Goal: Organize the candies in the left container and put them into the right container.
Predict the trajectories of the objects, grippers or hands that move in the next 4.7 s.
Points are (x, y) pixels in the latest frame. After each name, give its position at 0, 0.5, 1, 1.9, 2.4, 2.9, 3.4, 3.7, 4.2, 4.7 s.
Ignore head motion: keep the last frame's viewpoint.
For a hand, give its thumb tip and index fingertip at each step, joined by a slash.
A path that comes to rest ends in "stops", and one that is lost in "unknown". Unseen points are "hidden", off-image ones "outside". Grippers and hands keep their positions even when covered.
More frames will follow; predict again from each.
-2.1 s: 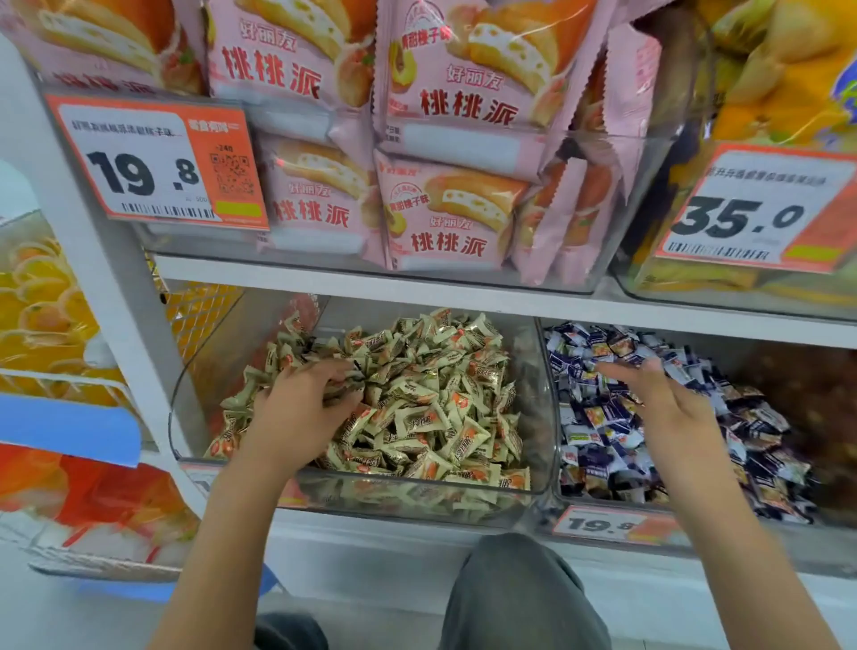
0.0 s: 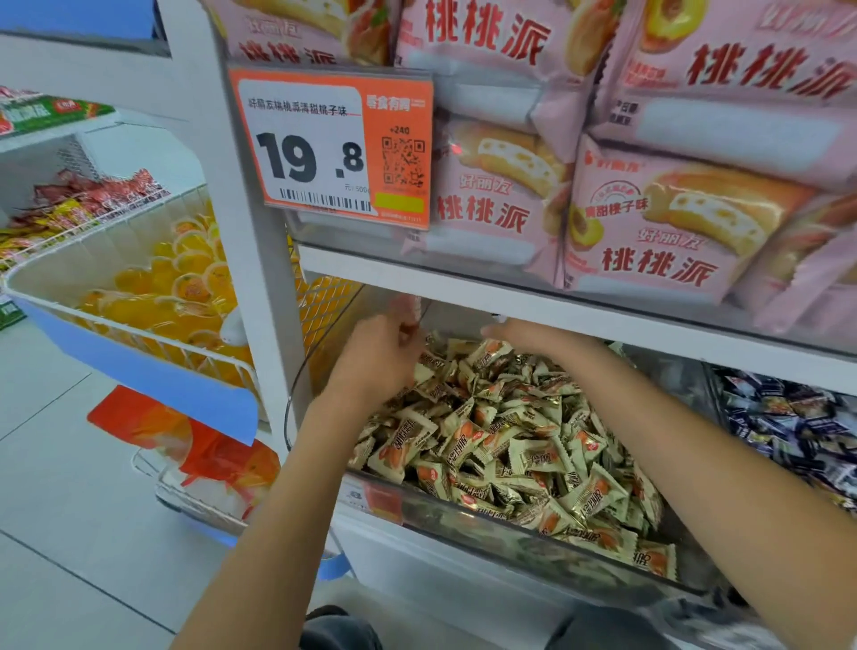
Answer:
purple and white wrapped candy: hidden hidden (421, 317) (394, 336) (381, 323) (379, 350) (388, 362) (393, 368) (445, 354) (468, 367)
purple and white wrapped candy: hidden hidden (507, 335) (486, 365) (474, 332) hidden hidden hidden hidden hidden
purple and white wrapped candy: hidden hidden (403, 417) (403, 417) (403, 417) (437, 401) (481, 354) (474, 375) (488, 371) (495, 383)
left hand: (423, 325)/(421, 336) (434, 373)/(426, 365) (453, 328)/(437, 301) (407, 340)/(409, 335) (391, 323)/(384, 354) (394, 357)/(389, 372) (416, 371)/(423, 375) (413, 376)/(416, 365) (461, 365)/(460, 330) (466, 381)/(454, 327)

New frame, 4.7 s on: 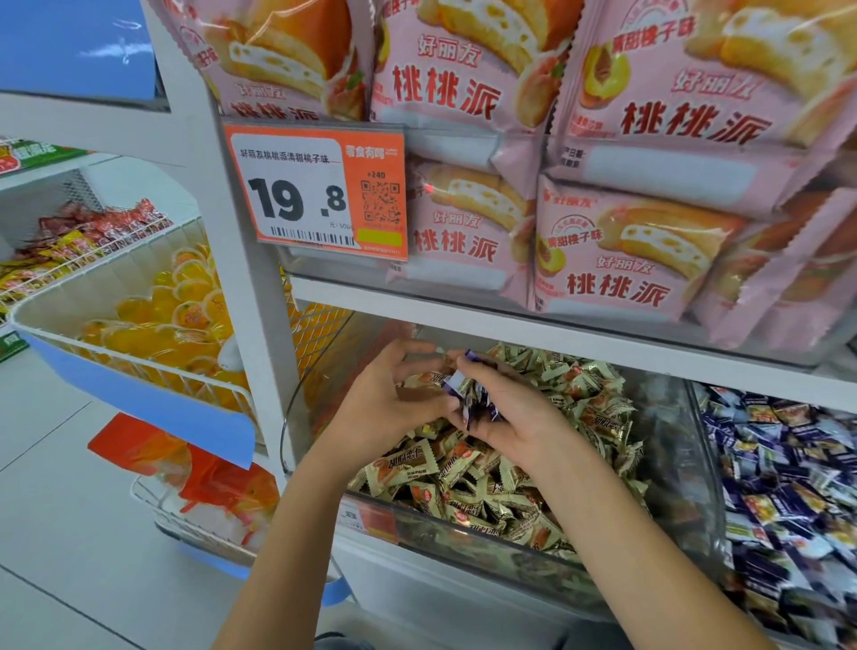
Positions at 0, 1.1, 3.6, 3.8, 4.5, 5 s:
left hand: (455, 399)/(442, 347) (471, 457)/(442, 433) (428, 368)/(422, 371) (441, 366)/(419, 353) (375, 414)/(414, 391) (372, 426)/(408, 406)
right hand: (447, 363)/(443, 359) (715, 525)/(707, 446) (422, 354)/(422, 329) (398, 351)/(397, 335) (412, 361)/(398, 355) (438, 372)/(429, 367)

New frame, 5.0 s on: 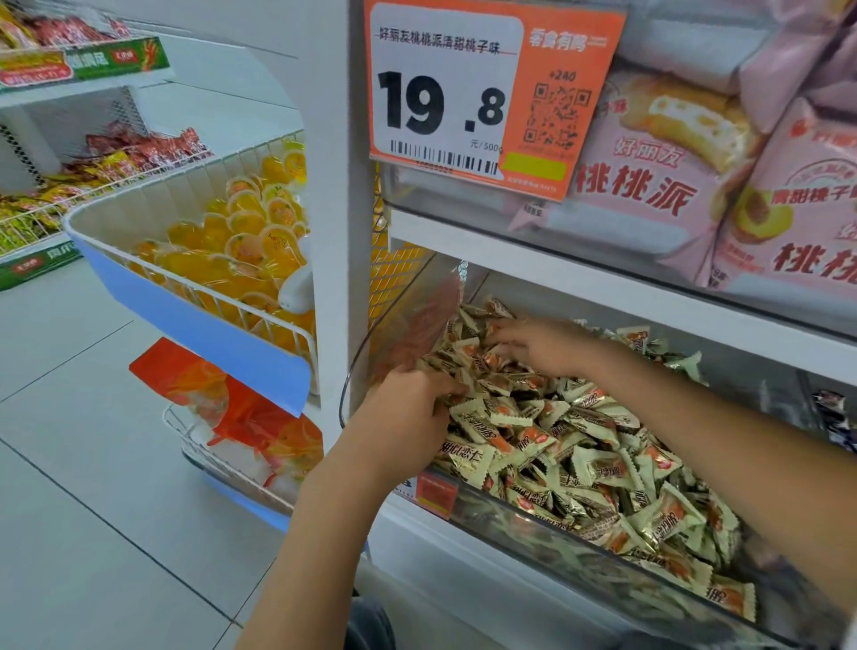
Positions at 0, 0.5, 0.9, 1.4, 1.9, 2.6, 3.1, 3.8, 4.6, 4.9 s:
purple and white wrapped candy: hidden hidden hidden hidden hidden hidden hidden hidden (427, 355) (423, 392)
left hand: (432, 392)/(471, 377) (431, 395)/(470, 380) (433, 396)/(472, 381) (432, 391)/(468, 397) (428, 398)/(465, 417) (408, 418)/(451, 430) (415, 411)/(452, 429) (421, 407)/(453, 427) (447, 365)/(436, 322) (438, 388)/(415, 396)
right hand: (496, 346)/(484, 339) (523, 415)/(474, 360) (506, 316)/(502, 315) (522, 415)/(459, 361) (508, 362)/(468, 325) (555, 416)/(516, 401) (448, 386)/(435, 343) (486, 360)/(497, 356) (435, 364)/(427, 352) (458, 373)/(430, 363)

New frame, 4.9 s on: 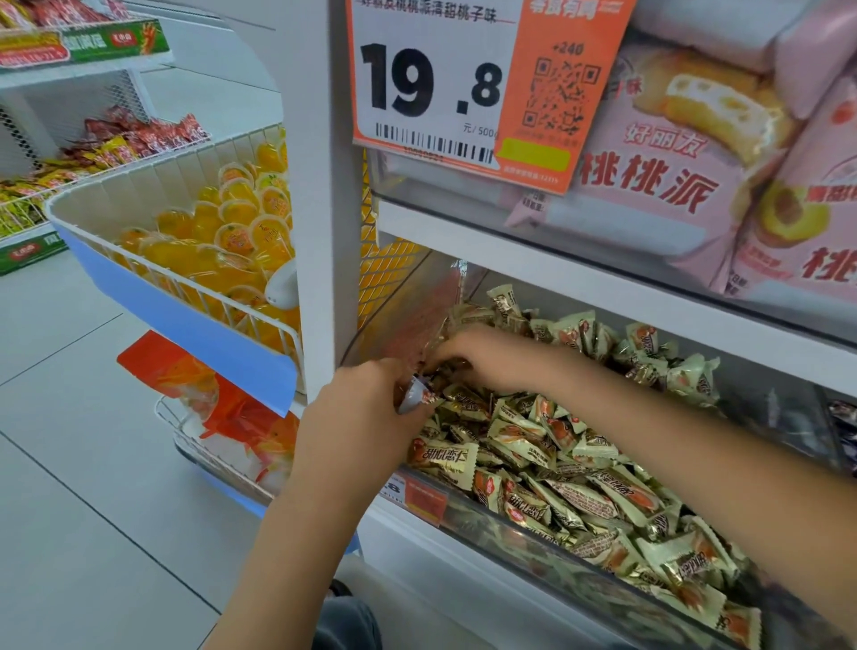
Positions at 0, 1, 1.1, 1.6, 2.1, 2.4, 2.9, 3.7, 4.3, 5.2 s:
purple and white wrapped candy: (414, 394) (416, 390) (416, 388) (681, 418) hidden hidden hidden hidden hidden hidden
purple and white wrapped candy: hidden (435, 345) (447, 339) (786, 434) hidden hidden hidden hidden hidden hidden
left hand: (429, 390)/(405, 398) (434, 390)/(397, 406) (435, 387)/(392, 407) (705, 438)/(682, 447) (670, 490)/(711, 465) (464, 511)/(507, 500) (376, 506)/(412, 475) (386, 503)/(410, 457) (388, 508)/(410, 459) (393, 507)/(412, 456)
right hand: (453, 373)/(424, 363) (442, 353)/(437, 341) (454, 351)/(447, 334) (785, 450)/(783, 423) (814, 588)/(796, 494) outside/(822, 496) (427, 453)/(352, 411) (430, 474)/(368, 437) (496, 396)/(491, 404) (457, 440)/(384, 410)

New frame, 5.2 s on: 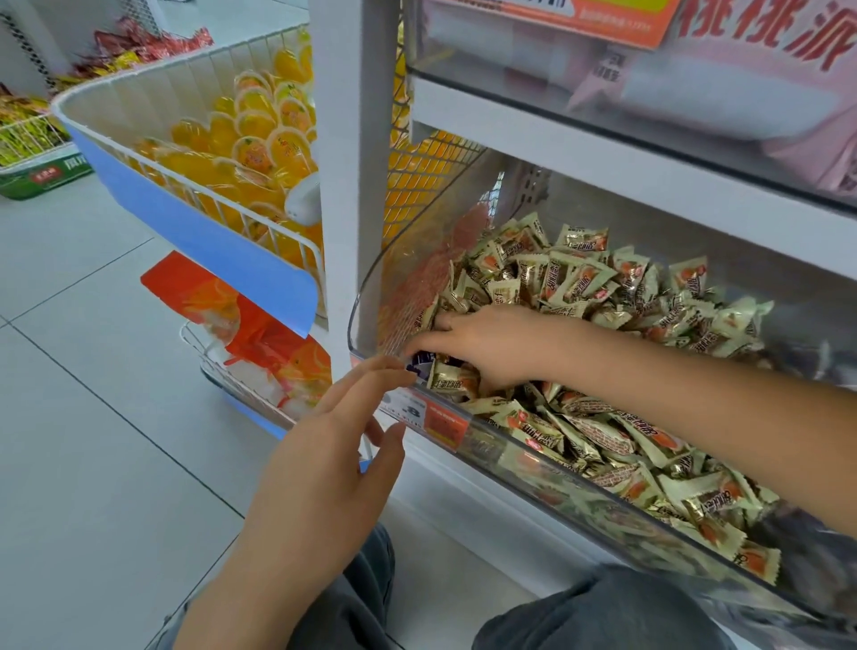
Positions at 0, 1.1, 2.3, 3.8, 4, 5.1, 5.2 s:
purple and white wrapped candy: (422, 366) (416, 361) (475, 273) outside outside hidden hidden
purple and white wrapped candy: hidden hidden (434, 362) outside outside hidden hidden
left hand: (414, 427)/(436, 377) (417, 425)/(443, 381) (407, 416)/(430, 378) outside outside (449, 433)/(464, 435) (431, 412)/(443, 400)
right hand: (478, 374)/(405, 340) (431, 404)/(431, 375) (458, 285)/(456, 271) outside outside outside/(850, 483) outside

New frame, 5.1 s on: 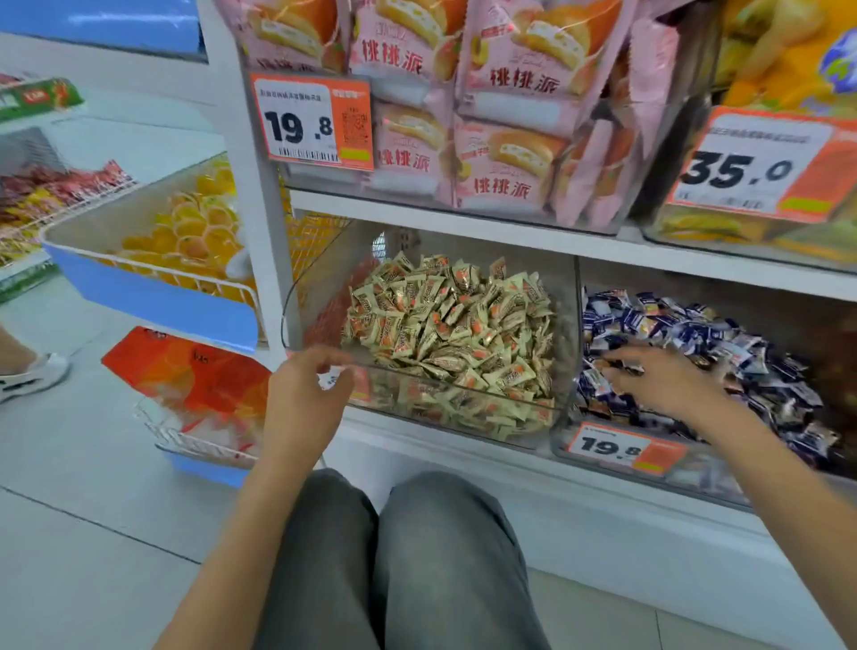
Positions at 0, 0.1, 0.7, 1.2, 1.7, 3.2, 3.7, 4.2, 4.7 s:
left hand: (349, 366)/(356, 363) (339, 362)/(344, 352) (341, 354)/(342, 346) (337, 354)/(343, 349) (339, 354)/(341, 351) (401, 326)/(416, 295) (519, 345)/(511, 271) (485, 337)/(500, 301) (502, 290)/(486, 289)
right hand: (594, 365)/(594, 357) (598, 327)/(593, 335) (387, 405)/(375, 394) (377, 318)/(359, 308) (386, 375)/(355, 360) (577, 312)/(555, 314) stops

